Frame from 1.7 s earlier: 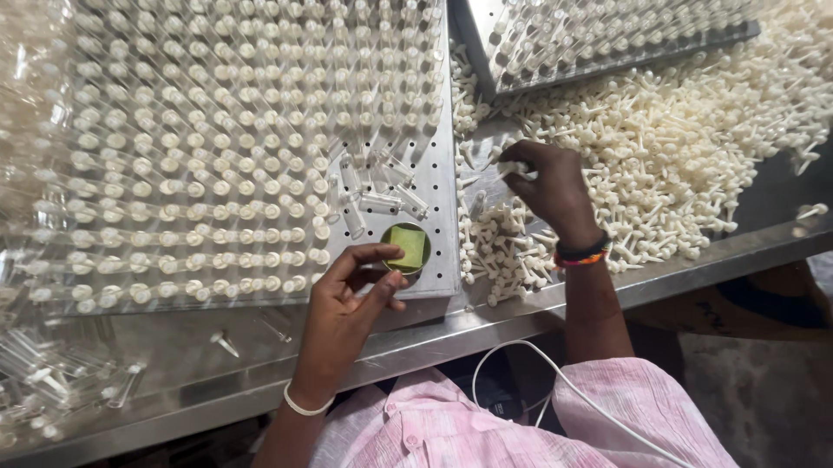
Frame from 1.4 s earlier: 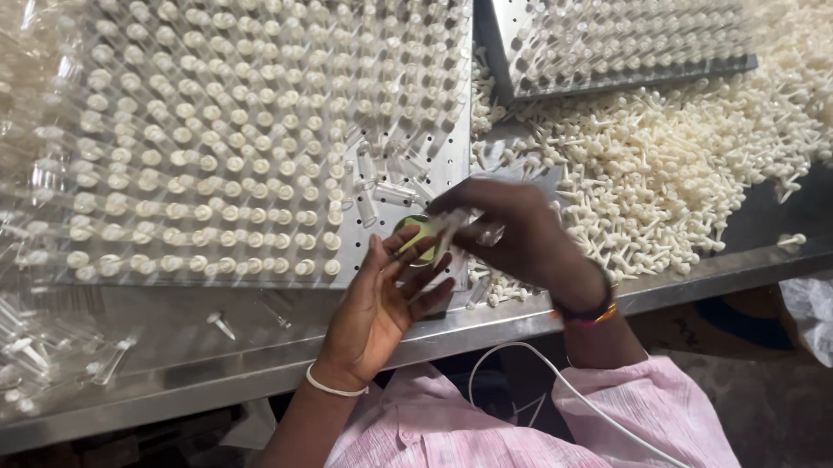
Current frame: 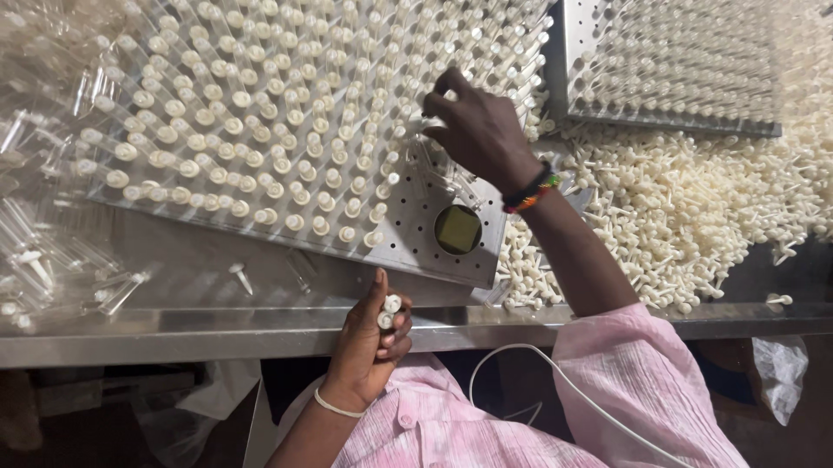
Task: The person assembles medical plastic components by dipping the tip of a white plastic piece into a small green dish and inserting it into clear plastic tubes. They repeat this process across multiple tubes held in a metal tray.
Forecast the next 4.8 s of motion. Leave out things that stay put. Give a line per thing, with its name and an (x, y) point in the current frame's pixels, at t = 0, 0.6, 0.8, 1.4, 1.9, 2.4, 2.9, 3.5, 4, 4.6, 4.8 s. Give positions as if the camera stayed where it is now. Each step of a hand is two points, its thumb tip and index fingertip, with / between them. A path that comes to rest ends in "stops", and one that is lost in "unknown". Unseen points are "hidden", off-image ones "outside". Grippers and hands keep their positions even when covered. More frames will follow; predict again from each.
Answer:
bunch of white plastic pieces: (389, 311) (398, 301) (402, 300) (402, 308) (395, 324) (393, 339) (377, 322) (386, 307) (395, 307) (377, 312) (384, 322)
clear plastic tube: hidden (469, 244) (462, 249) (442, 267) (447, 213) (430, 125) hidden hidden hidden hidden hidden
clear plastic tube: hidden hidden hidden hidden hidden hidden (435, 137) (462, 193) (455, 264) (455, 192) (426, 145)
left hand: (375, 274)/(403, 300) (387, 284)/(404, 290) (391, 290)/(406, 281) (403, 295)/(411, 284) (388, 288)/(407, 281) (388, 297)/(396, 302) (365, 296)/(387, 286) (391, 297)/(402, 279) (405, 299)/(414, 287) (392, 294)/(392, 272) (362, 294)/(387, 276)
right hand: (423, 134)/(429, 111) (471, 261)/(468, 240) (464, 259)/(462, 238) (462, 275)/(452, 260) (450, 226)/(445, 216) (432, 129)/(438, 122) (454, 115)/(447, 123) (453, 204)/(452, 166) (466, 272)/(465, 254) (458, 205)/(450, 185) (415, 149)/(426, 138)

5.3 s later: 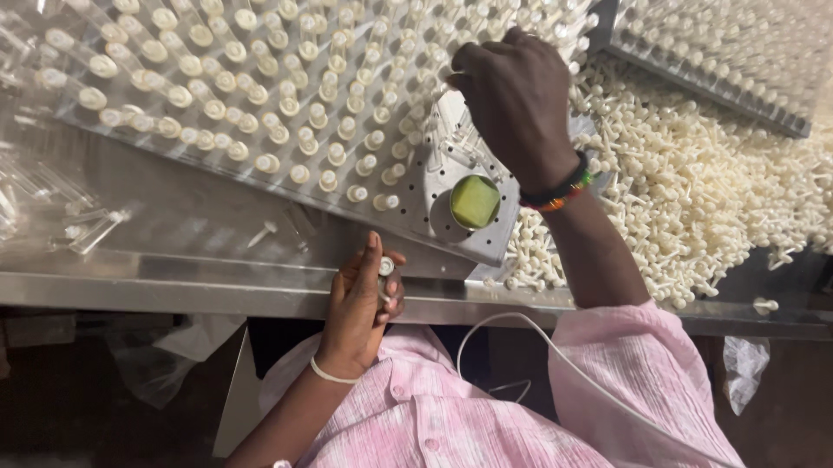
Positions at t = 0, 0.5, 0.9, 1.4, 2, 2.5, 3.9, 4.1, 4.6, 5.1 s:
bunch of white plastic pieces: (385, 273) (387, 263) (394, 267) (411, 267) (390, 272) (392, 251) (388, 276) (394, 274) (407, 268) (401, 257)
clear plastic tube: hidden (436, 119) (489, 187) (459, 239) (490, 89) hidden hidden hidden hidden hidden
clear plastic tube: hidden hidden hidden hidden hidden hidden (443, 246) (487, 114) hidden hidden
left hand: (369, 243)/(398, 264) (378, 249)/(398, 235) (391, 254)/(406, 237) (414, 263)/(424, 251) (399, 264)/(396, 242) (398, 259)/(399, 240) (413, 260)/(425, 249) (392, 255)/(402, 265) (411, 274)/(405, 237) (409, 267)/(410, 233)
right hand: (446, 82)/(460, 79) (450, 113)/(448, 103) (477, 200)/(474, 163) (473, 248)/(477, 230) (493, 99)/(498, 91) (488, 117)/(471, 118) (460, 249)/(449, 223) (491, 126)/(493, 118) (456, 113)/(467, 87) (475, 172)/(491, 153)

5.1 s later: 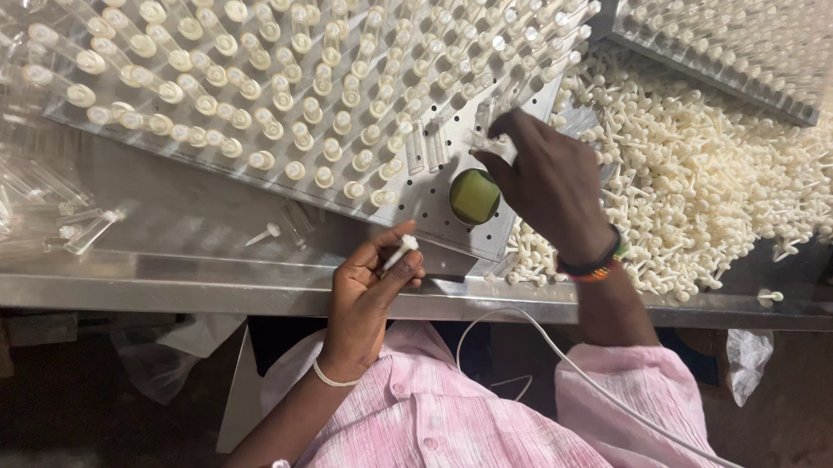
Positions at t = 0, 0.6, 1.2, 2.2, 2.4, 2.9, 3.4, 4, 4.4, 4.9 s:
perforated metal tray of tubes: (323, 91) (323, 91) (323, 91) (323, 91) (323, 91) (323, 91) (323, 91) (326, 89) (316, 83) (328, 70)
bunch of white plastic pieces: (404, 250) (434, 249) hidden (408, 250) (417, 248) (438, 250) hidden hidden hidden hidden
clear plastic tube: (489, 144) (490, 222) (487, 198) hidden hidden hidden hidden hidden hidden hidden
clear plastic tube: hidden hidden hidden (479, 127) (498, 201) (457, 244) (492, 143) hidden hidden hidden
left hand: (412, 260)/(413, 224) (417, 258)/(429, 244) (413, 255)/(416, 233) (416, 265)/(412, 239) (416, 262)/(409, 236) (420, 258)/(430, 243) (378, 239)/(376, 233) (350, 213)/(349, 214) (338, 208)/(334, 211) (355, 256)/(347, 240)
right hand: (481, 161)/(497, 142) (488, 232)/(489, 208) (466, 205)/(458, 182) (472, 144)/(496, 111) (491, 211)/(487, 180) (481, 248)/(480, 232) (492, 158)/(492, 144) (459, 133)/(484, 87) (461, 241)/(477, 156) (506, 268)/(527, 190)

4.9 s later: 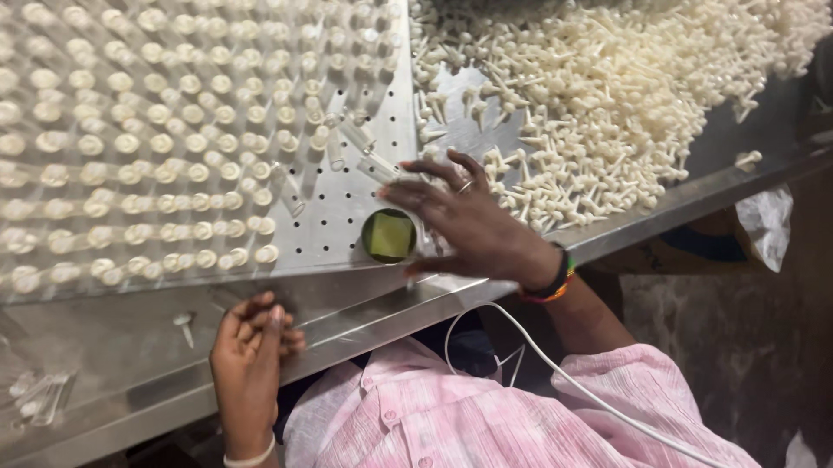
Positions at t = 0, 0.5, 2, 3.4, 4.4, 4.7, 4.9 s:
bunch of white plastic pieces: hidden (483, 188) (330, 331) (302, 319) (320, 317) stops
clear plastic tube: (289, 192) (289, 192) (318, 180) (327, 187) hidden hidden hidden
clear plastic tube: hidden hidden hidden hidden (386, 244) (371, 252) (346, 292)
left hand: (275, 315)/(266, 302) (465, 320)/(462, 309) (327, 307)/(330, 307) (297, 295)/(312, 268) (323, 298)/(318, 291) (330, 300)/(322, 289) (334, 301)/(319, 298)
right hand: (410, 273)/(389, 197) (478, 205)/(482, 166) (322, 204)/(310, 188) (318, 222)/(297, 210) (388, 257)/(383, 235) (379, 267)/(372, 248) (369, 297)/(347, 279)

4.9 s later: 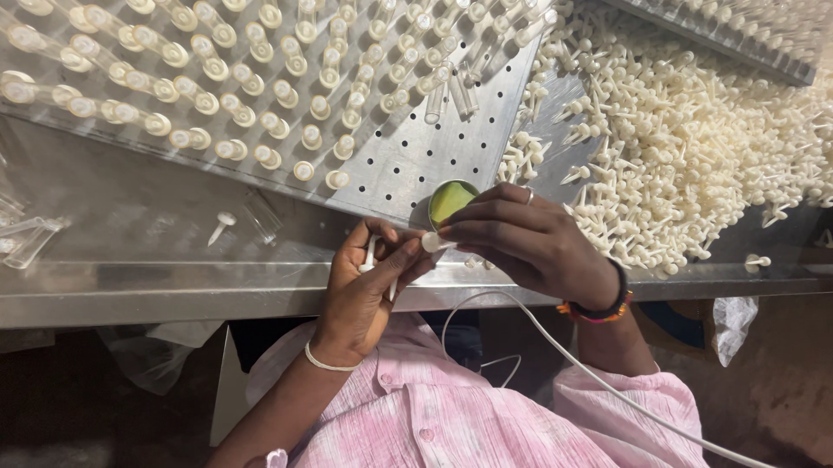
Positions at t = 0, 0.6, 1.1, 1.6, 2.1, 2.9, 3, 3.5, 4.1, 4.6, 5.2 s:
bunch of white plastic pieces: (393, 256) (391, 255) (389, 255) (401, 242) (413, 252) (378, 246) (377, 240) (391, 249) (406, 232) (417, 241) (361, 280)
clear plastic tube: (445, 241) (434, 129) hidden hidden hidden hidden hidden hidden hidden hidden hidden
clear plastic tube: hidden hidden hidden (505, 137) (477, 211) (395, 138) (383, 133) hidden hidden hidden hidden
clear plastic tube: hidden hidden hidden hidden hidden hidden hidden hidden (468, 221) (433, 240) (422, 245)
left hand: (409, 246)/(391, 237) (385, 244)/(381, 215) (390, 244)/(385, 209) (390, 235)/(405, 225) (409, 247)/(417, 232) (380, 243)/(380, 215) (379, 242)/(379, 216) (388, 246)/(398, 230) (398, 243)/(411, 218) (405, 249)/(418, 236) (404, 257)/(410, 239)
right hand: (465, 255)/(455, 228) (452, 137)/(439, 127) (461, 121)/(460, 89) (495, 151)/(513, 129) (482, 229)/(482, 204) (399, 144)/(396, 129) (395, 137)/(392, 128) (463, 92)/(460, 75) (470, 229)/(468, 209) (447, 256)/(435, 226) (430, 261)/(432, 229)

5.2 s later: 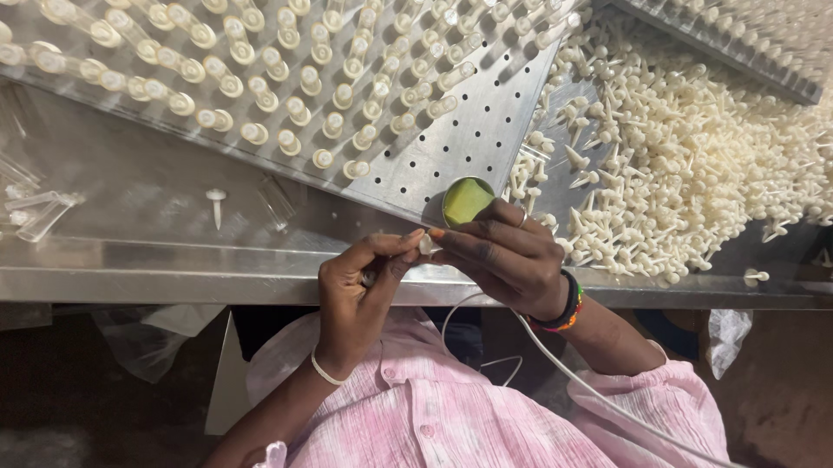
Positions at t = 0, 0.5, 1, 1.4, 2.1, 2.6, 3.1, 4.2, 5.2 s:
perforated metal tray of tubes: (289, 68) (289, 68) (289, 68) (289, 68) (289, 68) (289, 68) (289, 68) (289, 68) outside
bunch of white plastic pieces: (368, 277) (368, 258) (396, 258) (403, 245) (403, 240) (402, 244) (411, 237) hidden hidden
clear plastic tube: (431, 243) (439, 143) hidden hidden hidden hidden hidden hidden hidden
clear plastic tube: hidden hidden hidden hidden (525, 181) (571, 195) (495, 222) (392, 154) hidden
left hand: (412, 255)/(419, 238) (379, 259)/(366, 222) (415, 269)/(404, 247) (407, 256)/(396, 220) (403, 253)/(396, 234) (403, 257)/(396, 237) (405, 249)/(409, 232) (351, 224)/(349, 205) (390, 139)/(383, 134)
right hand: (439, 260)/(442, 228) (433, 139)/(432, 127) (561, 146)/(570, 135) (526, 157)/(541, 141) (530, 186)/(537, 170) (563, 197)/(578, 187) (487, 232)/(485, 207) (415, 186)/(395, 158) (471, 169)/(512, 78)

